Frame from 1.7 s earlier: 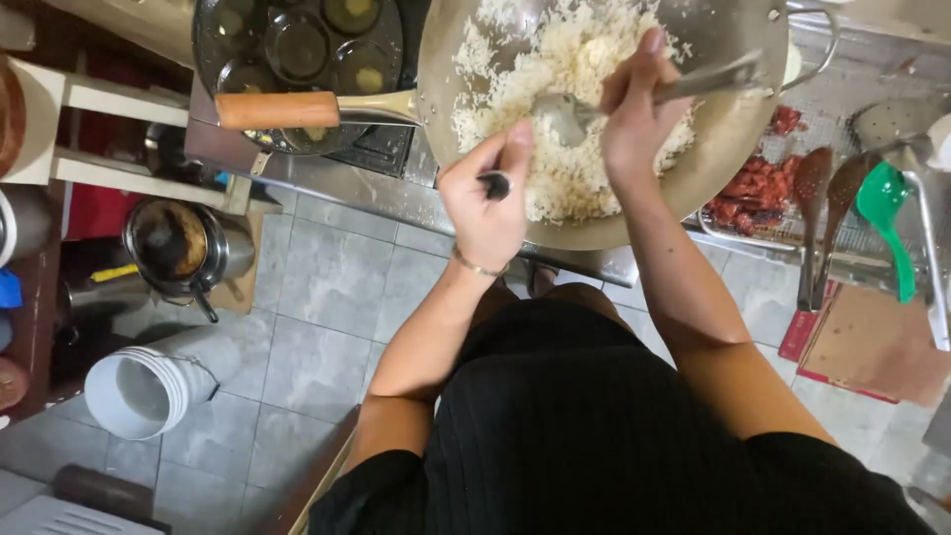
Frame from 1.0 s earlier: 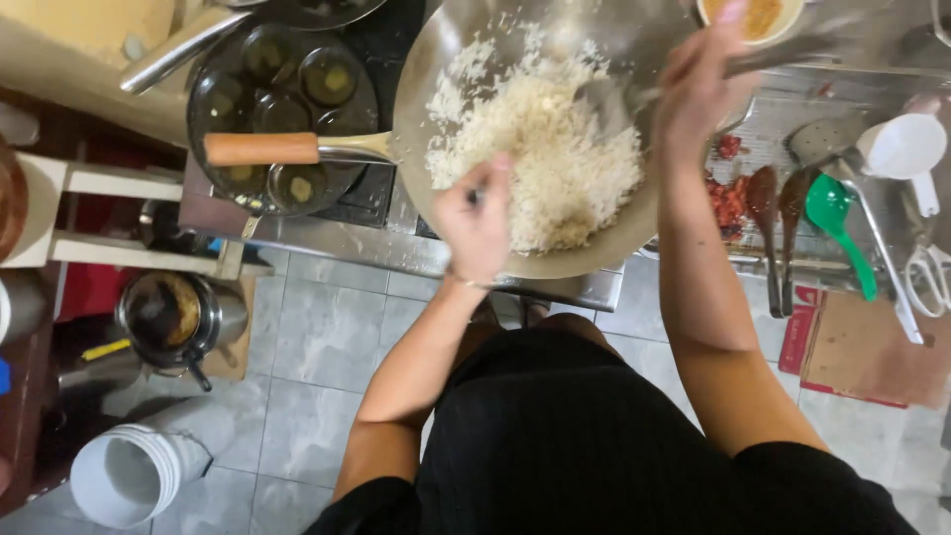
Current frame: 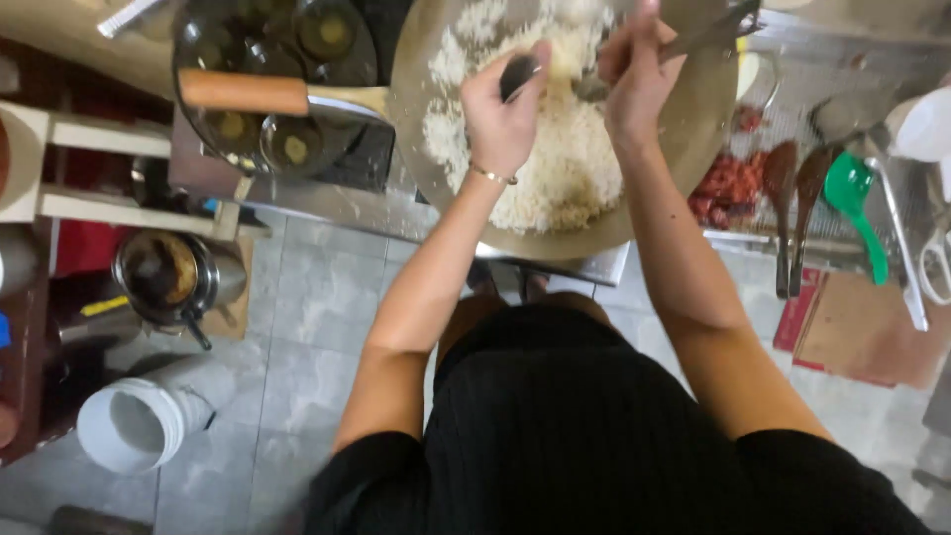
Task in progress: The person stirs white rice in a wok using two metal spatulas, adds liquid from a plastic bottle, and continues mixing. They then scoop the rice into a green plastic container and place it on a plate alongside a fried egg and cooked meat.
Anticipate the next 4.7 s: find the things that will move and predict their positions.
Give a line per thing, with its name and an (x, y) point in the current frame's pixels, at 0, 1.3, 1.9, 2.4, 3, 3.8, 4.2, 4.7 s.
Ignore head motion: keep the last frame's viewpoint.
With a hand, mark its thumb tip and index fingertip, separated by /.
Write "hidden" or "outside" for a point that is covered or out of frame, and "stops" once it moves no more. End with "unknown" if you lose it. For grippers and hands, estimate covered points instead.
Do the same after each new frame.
metal spatula: (519, 74) (462, 60) (466, 87) (533, 76) (485, 132) (448, 132) (488, 54) (519, 97)
metal spatula: (661, 53) (645, 46) (698, 77) (627, 66) (646, 161) (667, 59) (648, 33) (678, 74)
left hand: (548, 53)/(526, 107) (492, 36)/(482, 99) (504, 61)/(501, 128) (565, 62)/(564, 52) (500, 110)/(497, 113) (472, 105)/(463, 166) (511, 27)/(503, 85) (553, 86)/(551, 64)
right hand: (657, 19)/(618, 68) (637, 0)/(610, 46) (689, 30)/(654, 83) (616, 38)/(602, 97) (621, 110)/(606, 167) outside/(645, 60) outside/(624, 44) (677, 20)/(651, 76)

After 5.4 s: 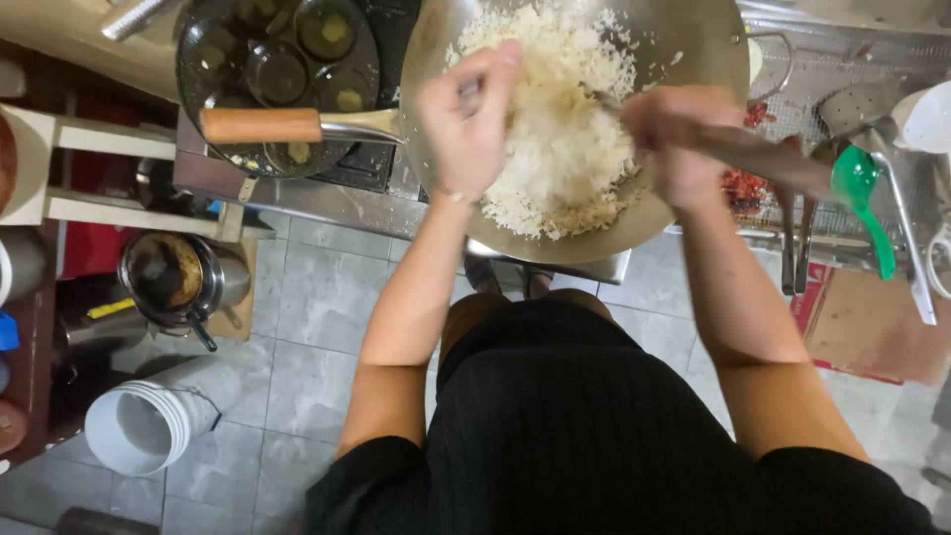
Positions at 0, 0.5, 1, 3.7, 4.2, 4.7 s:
metal spatula: (471, 95) (474, 113) (425, 97) (355, 177) stops
metal spatula: (706, 140) (682, 83) (597, 12) (721, 202) stops
left hand: (507, 57)/(513, 103) (497, 83)/(508, 97) (447, 58)/(459, 99) (384, 278)/(348, 277) unknown
right hand: (672, 96)/(656, 149) (671, 41)/(646, 92) outside/(605, 15) (876, 356)/(867, 342) (769, 216)/(754, 206) (709, 249)/(713, 254)

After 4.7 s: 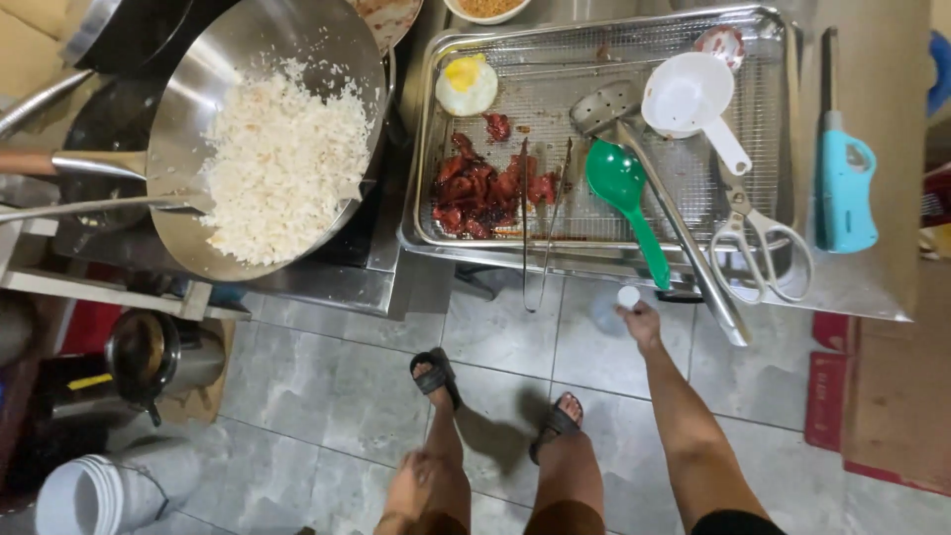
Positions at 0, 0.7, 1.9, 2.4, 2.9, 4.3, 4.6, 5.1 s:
translucent plastic bottle: (615, 311) (508, 468) (275, 317) (190, 259) (507, 394) (118, 212) (111, 202) (133, 189)
white bottle cap: (629, 297) (493, 419) outside outside outside outside outside outside
left hand: (447, 461)/(434, 448) (505, 438)/(492, 399) outside outside outside outside outside outside
right hand: (610, 304)/(621, 310) (490, 429)/(516, 433) (277, 281)/(312, 277) (183, 209)/(180, 246) (562, 515)/outside (144, 164)/(150, 174) (141, 166)/(146, 174) (158, 134)/(142, 132)

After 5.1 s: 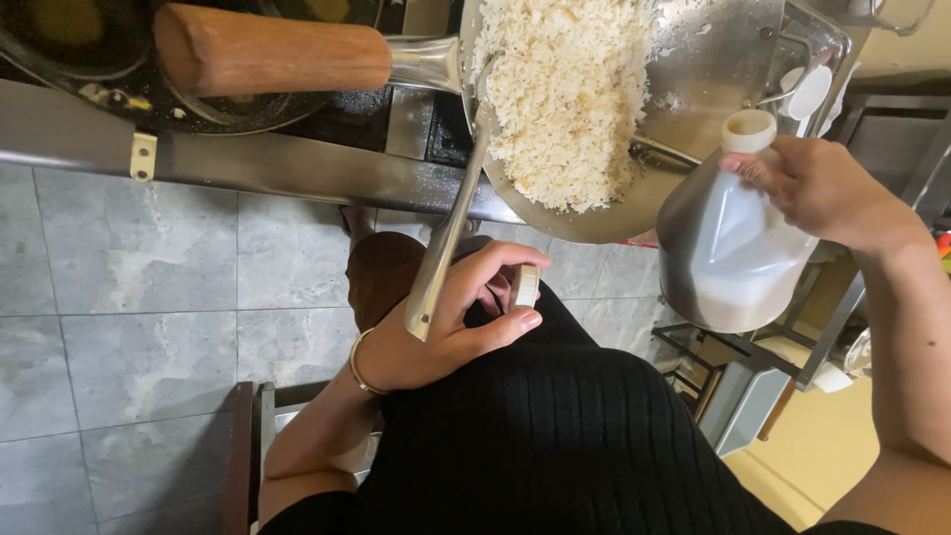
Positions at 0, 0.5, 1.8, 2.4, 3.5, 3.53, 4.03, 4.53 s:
metal spatula: (455, 213) (455, 213) (455, 213) (455, 213) (455, 213) (455, 213) (522, 185) (667, 60)
metal spatula: (666, 152) (666, 152) (666, 152) (666, 152) (666, 152) (666, 152) (767, 195) (805, 113)
translucent plastic bottle: (731, 238) (722, 264) (708, 282) (676, 318) hidden hidden hidden hidden
white bottle cap: (526, 287) (535, 285) (649, 287) (736, 296) hidden hidden hidden hidden
left hand: (533, 319)/(549, 270) (541, 317)/(556, 271) (653, 315)/(653, 276) (729, 311)/(748, 290) (482, 293)/(425, 301) (484, 291)/(417, 299) (603, 159)/(584, 166) (772, 86)/(699, 117)
right hand: (731, 167)/(782, 197) (717, 191)/(759, 222) (754, 249)/(764, 280) (684, 306)/(686, 302) (601, 140)/(592, 141) (601, 149)/(592, 150) (819, 220)/(854, 202) (901, 100)/(822, 126)

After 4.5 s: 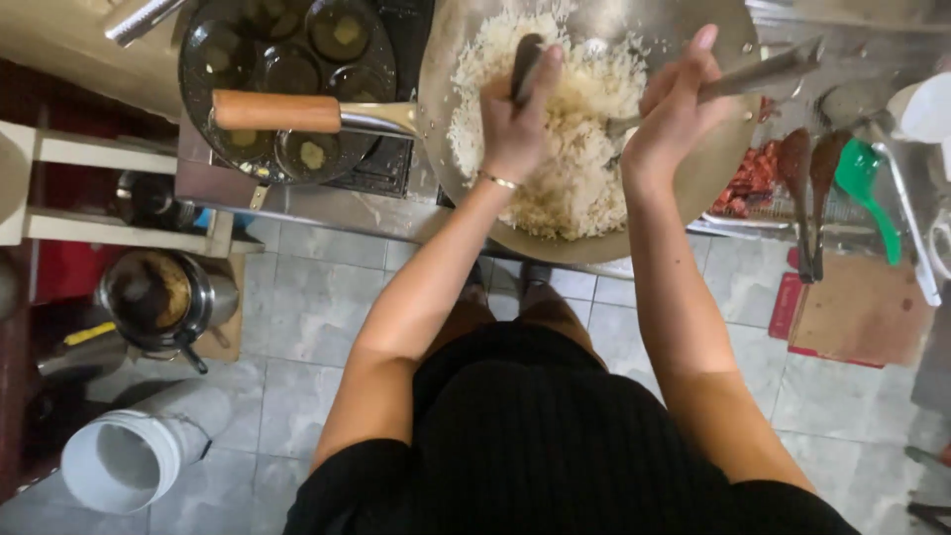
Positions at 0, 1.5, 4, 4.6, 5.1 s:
metal spatula: (525, 71) (437, 68) (550, 30) (584, 83) (524, 122)
metal spatula: (706, 91) hidden (632, 30) (702, 102) (744, 78)
left hand: (550, 55)/(545, 101) (477, 27)/(489, 81) (577, 19)/(582, 40) (613, 77)/(625, 62) (563, 76)/(559, 130)

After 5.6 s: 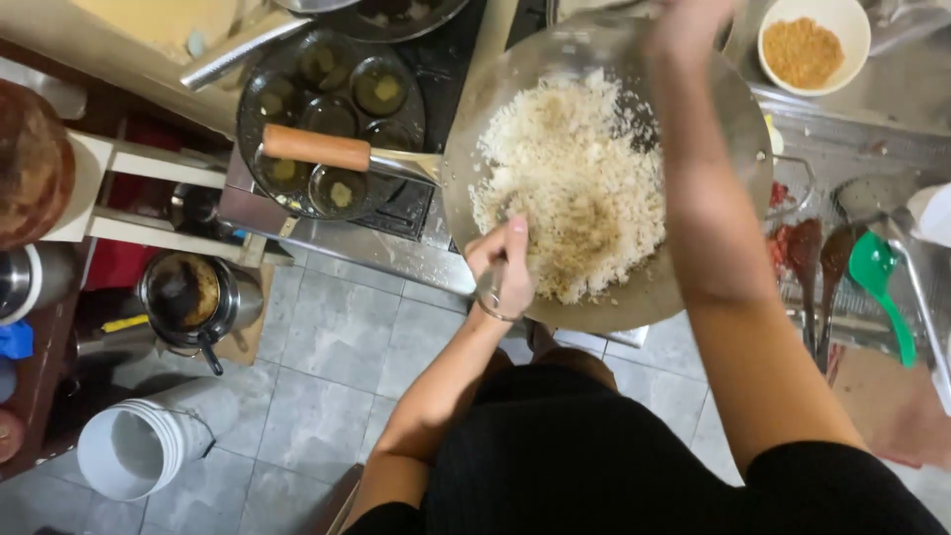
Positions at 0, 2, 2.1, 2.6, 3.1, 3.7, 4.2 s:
metal spatula: (498, 253) (469, 227) (467, 233) (477, 228) (472, 231) (456, 219) (550, 127)
metal spatula: hidden (601, 169) (627, 206) (655, 209) (685, 53) (718, 204) (689, 136)
left hand: (518, 224)/(523, 266) (490, 195)/(479, 238) (488, 193)/(476, 241) (496, 185)/(488, 237) (489, 183)/(482, 239) (484, 181)/(482, 229) (580, 124)/(565, 163)

